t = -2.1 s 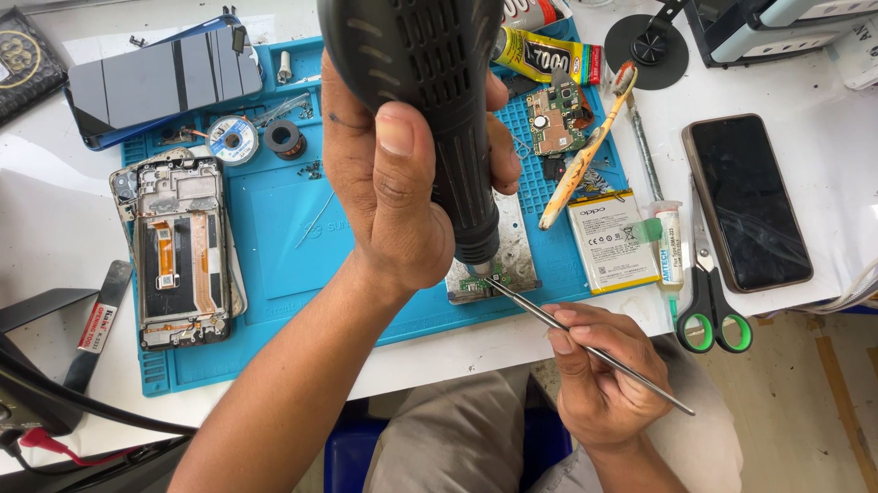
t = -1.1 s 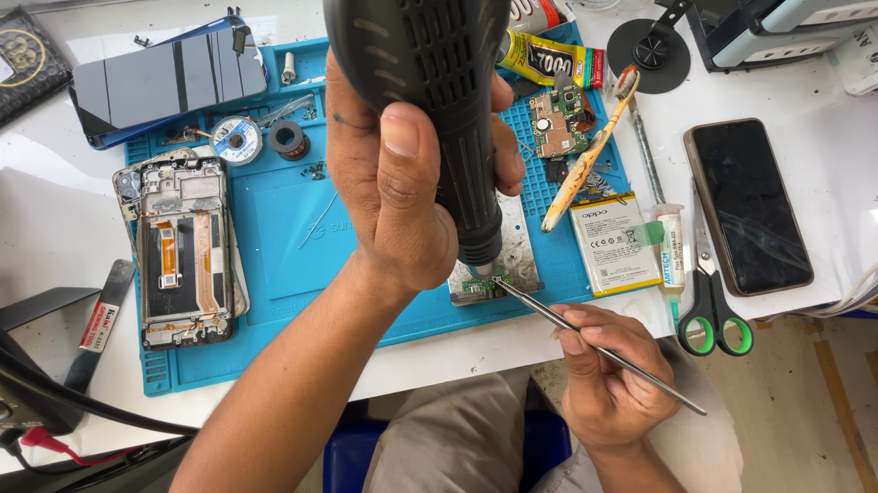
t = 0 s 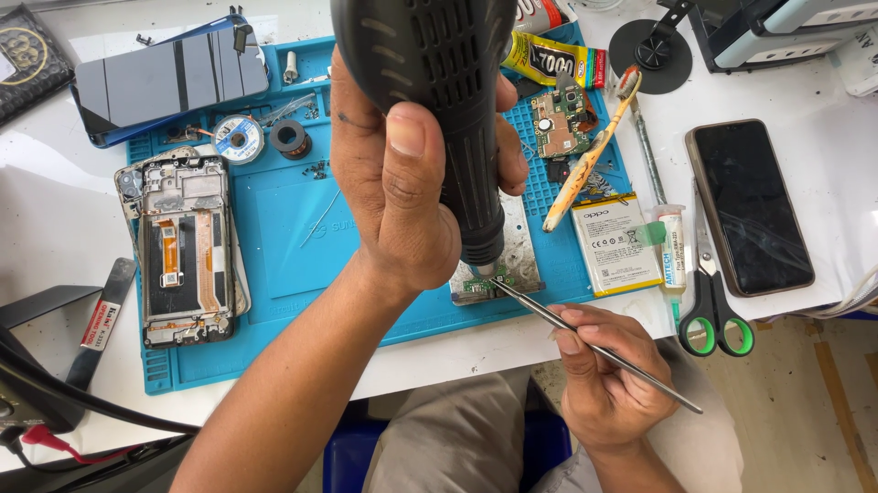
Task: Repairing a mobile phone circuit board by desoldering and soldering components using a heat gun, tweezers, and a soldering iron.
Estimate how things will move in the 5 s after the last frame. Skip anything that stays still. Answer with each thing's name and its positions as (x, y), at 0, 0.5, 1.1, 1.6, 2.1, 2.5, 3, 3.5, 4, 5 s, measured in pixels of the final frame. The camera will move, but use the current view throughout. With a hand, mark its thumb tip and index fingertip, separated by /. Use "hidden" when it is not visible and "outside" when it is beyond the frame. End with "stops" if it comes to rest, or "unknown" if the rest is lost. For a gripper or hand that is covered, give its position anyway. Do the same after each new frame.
black heat gun: (450, 111) (450, 110) (448, 112) (447, 113) (444, 112) (444, 111) (404, 104) (385, 104) (379, 83) outside
metal tweezers: (597, 346) (596, 347) (592, 349) (594, 349) (600, 348) (610, 342) (630, 347) (653, 342) (668, 346) (749, 360)
left hand: (415, 117)/(434, 55) (415, 117)/(434, 55) (413, 117)/(431, 59) (413, 120)/(432, 58) (406, 115)/(430, 53) (410, 116)/(435, 58) (332, 56)/(385, 20) (286, 36)/(361, 16) (282, 37)/(400, 20) outside
right hand: (566, 336)/(583, 334) (565, 337)/(582, 335) (564, 338)/(578, 339) (565, 338)/(581, 338) (571, 338)/(588, 339) (581, 334)/(598, 332) (602, 339)/(617, 335) (620, 326)/(639, 326) (637, 330)/(648, 326) (716, 343)/(727, 333)

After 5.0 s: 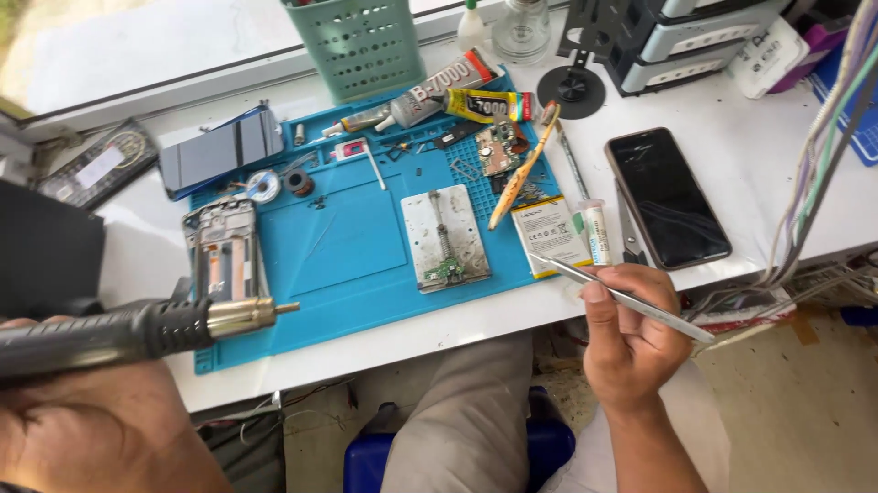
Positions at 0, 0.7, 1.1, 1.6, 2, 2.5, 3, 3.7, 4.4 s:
black heat gun: (96, 342) outside outside outside outside (18, 409) hidden hidden hidden
metal tweezers: (621, 297) (633, 302) (621, 301) (601, 295) (587, 292) (591, 301) (588, 368) (539, 399) (453, 169)
left hand: outside/(14, 358) outside outside outside outside outside/(46, 366) (357, 428)/(378, 429) (507, 399)/(521, 377) (422, 164)/(442, 135)
right hand: (595, 287)/(604, 279) (603, 289)/(612, 283) (594, 289)/(602, 284) (570, 282)/(583, 280) (561, 281)/(572, 278) (567, 290)/(578, 288) (553, 352)/(585, 344) (544, 403)/(532, 395) (425, 195)/(426, 178)

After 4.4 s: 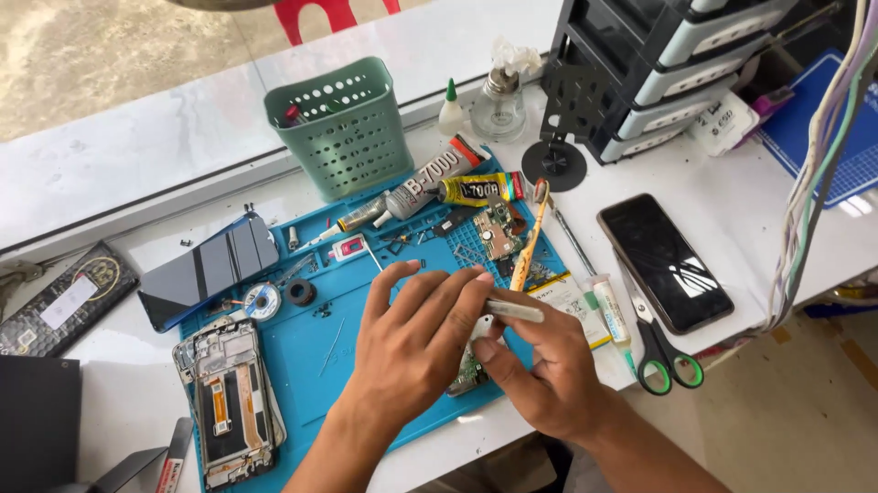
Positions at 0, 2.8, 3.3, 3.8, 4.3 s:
metal tweezers: (502, 310) (405, 314) (393, 314) (384, 290) (400, 292)
green and black soldering iron: hidden hidden hidden (660, 373) (578, 404)
left hand: (472, 311)/(486, 277) (428, 305)/(419, 288) (416, 317)/(405, 295) (407, 309)/(394, 282) (418, 314)/(409, 287)

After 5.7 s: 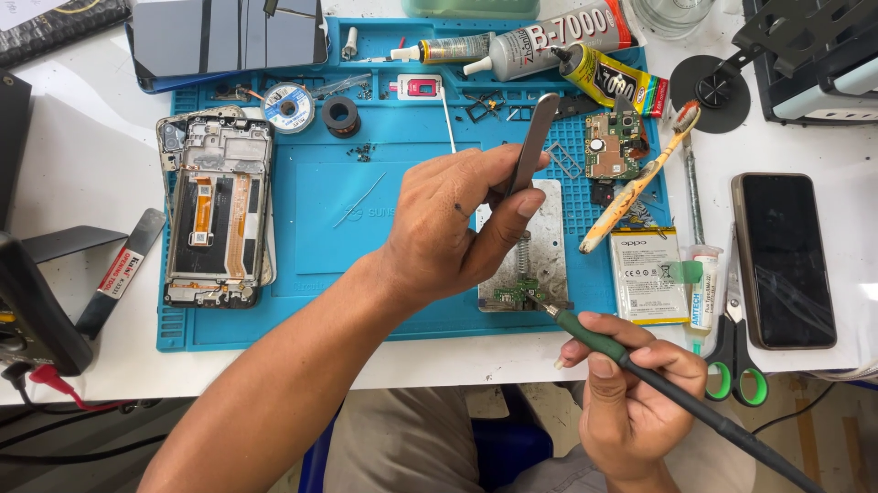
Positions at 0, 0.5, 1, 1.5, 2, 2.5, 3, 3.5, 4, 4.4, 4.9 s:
metal tweezers: (528, 162) (531, 165) (529, 169) (529, 170) (531, 172) (534, 171) stops
left hand: (538, 201)/(539, 162) (537, 202)/(541, 166) (538, 203)/(541, 170) (538, 206)/(540, 170) (540, 210)/(543, 171) (539, 211)/(544, 175) (542, 212)/(547, 176) stops

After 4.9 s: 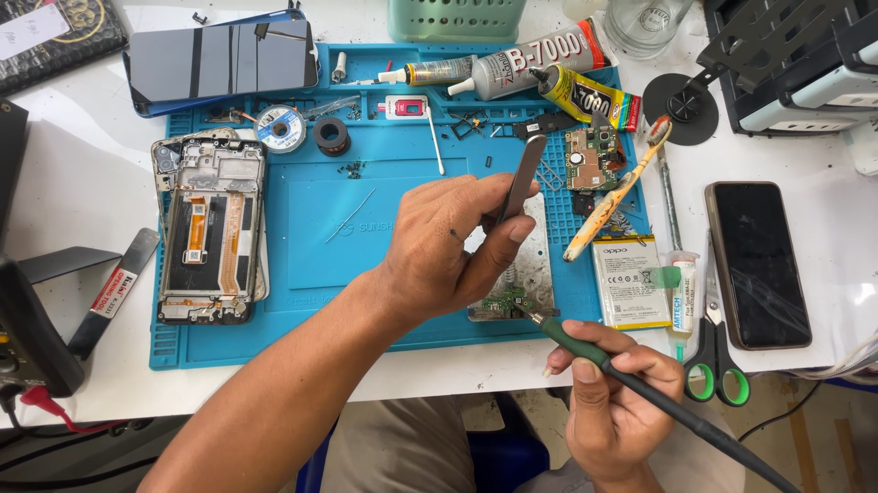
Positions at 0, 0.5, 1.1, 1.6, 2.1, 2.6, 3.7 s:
metal tweezers: (519, 192) (470, 165) (491, 175) (481, 195) (499, 195) (476, 178) (462, 180)
green and black soldering iron: (626, 378) (650, 373) (666, 378) stops
left hand: (525, 226)/(529, 195) (499, 200)/(493, 161) (504, 174)/(521, 159) (495, 196)/(516, 203) (508, 220)/(526, 218) (483, 194)/(509, 166) (290, 145)/(296, 117)
right hand: (588, 364)/(623, 368) (611, 363)/(640, 360) (620, 366)/(643, 360) stops

